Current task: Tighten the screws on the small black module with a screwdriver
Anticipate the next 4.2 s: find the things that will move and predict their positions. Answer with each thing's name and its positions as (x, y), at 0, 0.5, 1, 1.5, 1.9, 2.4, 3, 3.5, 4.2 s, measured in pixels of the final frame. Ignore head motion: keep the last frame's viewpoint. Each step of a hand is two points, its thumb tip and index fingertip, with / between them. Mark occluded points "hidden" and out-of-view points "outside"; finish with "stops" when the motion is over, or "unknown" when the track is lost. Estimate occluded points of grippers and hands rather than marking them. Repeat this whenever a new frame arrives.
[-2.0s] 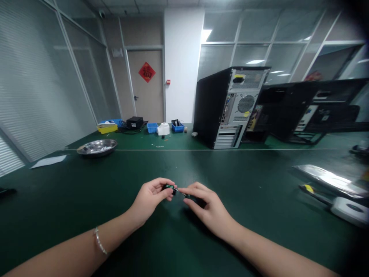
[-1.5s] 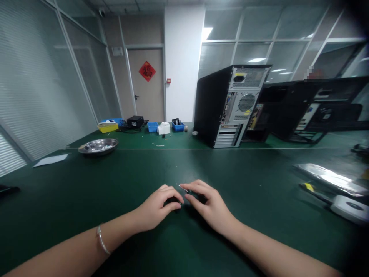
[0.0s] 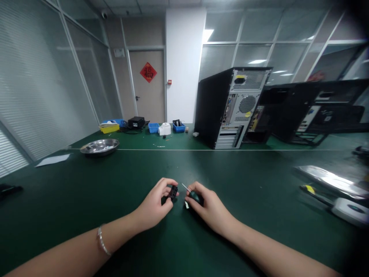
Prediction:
small black module: (172, 193) (172, 193) (172, 193) (173, 194) (173, 193) (172, 191) (171, 187) (180, 196) (181, 198)
green-handled screwdriver: (193, 195) (190, 201) (193, 195) (193, 203) (192, 205) (193, 205) (191, 201) (200, 193) (199, 195)
tiny green circuit board: (187, 205) hidden hidden hidden hidden hidden (185, 208) (185, 195) (184, 197)
left hand: (172, 200)/(179, 187) (170, 199)/(179, 187) (172, 198)/(179, 188) (171, 198)/(179, 189) (172, 198)/(179, 188) (173, 195)/(177, 184) (174, 192)/(175, 181) (183, 205)/(185, 187) (185, 207)/(184, 190)
right hand: (188, 198)/(187, 197) (191, 206)/(184, 202) (193, 202)/(187, 198) (197, 219)/(186, 208) (195, 217)/(188, 210) (196, 215)/(188, 211) (191, 213)/(186, 206) (185, 197)/(194, 193) (186, 198)/(194, 196)

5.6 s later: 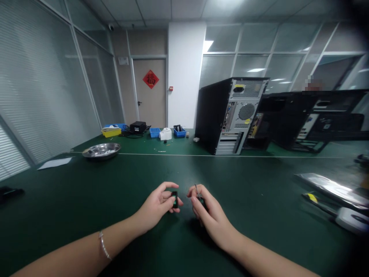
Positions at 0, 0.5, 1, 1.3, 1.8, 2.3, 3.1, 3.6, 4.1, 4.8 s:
green-handled screwdriver: (201, 202) (193, 201) (194, 204) (194, 204) (194, 205) (195, 207) stops
left hand: (178, 196)/(178, 189) (176, 191)/(181, 190) (175, 193)/(182, 189) (179, 202)/(186, 192) (178, 200)/(183, 197) (179, 203)/(184, 199) (181, 207)/(184, 202) stops
right hand: (193, 196)/(192, 202) (186, 201)/(178, 194) (187, 200)/(179, 204) (187, 201)/(182, 206) (187, 202)/(180, 202) (186, 203)/(179, 204) (185, 204)/(179, 207) (185, 204)/(179, 208) (185, 204)/(181, 212) (185, 204)/(184, 213)

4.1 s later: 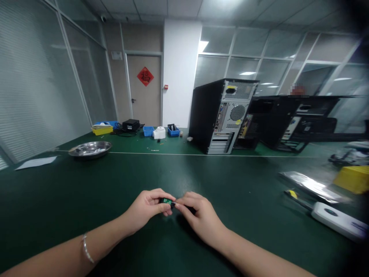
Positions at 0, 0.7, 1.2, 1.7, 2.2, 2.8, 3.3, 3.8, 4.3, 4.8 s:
small black module: (168, 202) (168, 202) (172, 198) (169, 200) (166, 196) (168, 201) (169, 212) (171, 218) (171, 215) (171, 200)
tiny green circuit board: (167, 201) (169, 202) (171, 198) (170, 203) (166, 195) (168, 199) (172, 208) (177, 217) (178, 216) (176, 201)
left hand: (173, 207)/(176, 201) (175, 207)/(177, 201) (171, 196)/(175, 192) (174, 209)/(173, 195) (171, 200)/(170, 193) (174, 205)/(173, 198) (175, 215)/(178, 215) (170, 201)/(178, 205) (177, 225)/(170, 213) (174, 209)/(172, 194)
right hand: (176, 204)/(172, 211) (176, 203)/(175, 212) (175, 206)/(172, 212) (177, 201)/(176, 209) (177, 202)/(175, 209) (177, 202)/(174, 209) (180, 197)/(178, 206) (180, 199)/(176, 206) (181, 222)/(178, 214) (178, 206)/(177, 199)

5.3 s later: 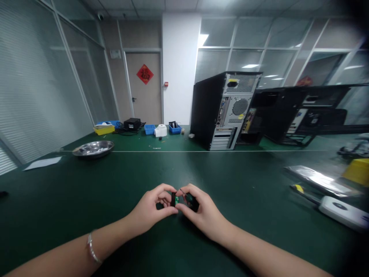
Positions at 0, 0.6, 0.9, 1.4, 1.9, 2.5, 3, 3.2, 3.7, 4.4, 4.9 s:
small black module: (174, 199) (173, 199) (172, 200) (171, 193) (171, 194) (169, 198) (170, 200) (171, 198) (168, 198) (168, 195) (169, 192)
tiny green circuit board: (177, 200) (175, 202) (173, 200) (171, 195) (171, 196) (169, 197) (169, 199) (170, 197) (169, 198) (169, 195) (171, 191)
left hand: (178, 211)/(177, 195) (178, 205)/(179, 196) (177, 203)/(178, 196) (175, 197)/(178, 189) (173, 197)/(176, 190) (173, 199)/(180, 194) (173, 201)/(181, 195) (174, 201)/(181, 196) (174, 201)/(177, 194) (170, 190)/(174, 186) (171, 193)/(171, 189)
right hand: (179, 205)/(177, 198) (177, 208)/(176, 202) (177, 208)/(175, 199) (181, 198)/(177, 196) (181, 197)/(178, 203) (180, 198)/(179, 205) (180, 198)/(179, 206) (180, 198)/(178, 206) (178, 204)/(172, 206) (182, 195)/(180, 202) (183, 195)/(181, 201)

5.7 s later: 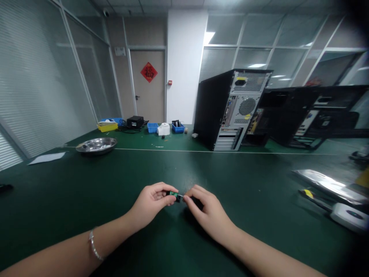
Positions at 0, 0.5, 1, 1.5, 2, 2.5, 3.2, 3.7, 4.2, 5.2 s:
small black module: (174, 196) (175, 204) (175, 203) (176, 202) (175, 201) (172, 196) (170, 191) (171, 188) (172, 195) (173, 199)
green-handled screwdriver: (193, 200) (190, 204) (190, 206) (190, 208) (190, 204) (182, 218) (187, 221) (190, 202) stops
tiny green circuit board: (174, 194) (178, 201) (179, 202) (177, 202) hidden hidden hidden hidden (171, 194) (173, 197)
left hand: (178, 198)/(178, 193) (179, 199)/(180, 195) (181, 217)/(182, 193) (182, 205)/(184, 196) (178, 203)/(186, 193) (176, 197)/(180, 188) (173, 191)/(174, 179) (172, 188)/(175, 184) (177, 199)/(182, 193) (179, 204)/(182, 198)
right hand: (185, 196)/(184, 203) (183, 208)/(176, 198) (185, 208)/(180, 203) (182, 209)/(177, 203) (182, 205)/(178, 196) (182, 216)/(170, 209) (176, 225)/(167, 202) (184, 198)/(182, 206) (185, 198)/(185, 207) (184, 200)/(183, 209)

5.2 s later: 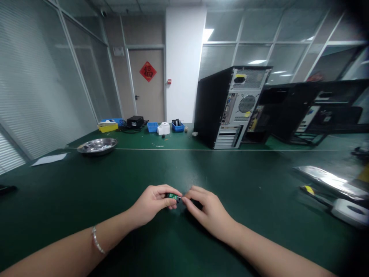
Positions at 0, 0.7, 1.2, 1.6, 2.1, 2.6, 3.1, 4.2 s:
left hand: (179, 202)/(182, 197) (175, 191)/(181, 188) (180, 204)/(180, 191) (180, 201)/(178, 194) (178, 201)/(177, 195) (179, 200)/(178, 194) (176, 199)/(178, 195) (177, 205)/(176, 192)
right hand: (184, 199)/(183, 208) (183, 199)/(180, 206) (184, 198)/(182, 205) (184, 198)/(183, 206) (184, 198)/(184, 208) (184, 197)/(185, 208) (186, 193)/(186, 203) (187, 216)/(187, 210)

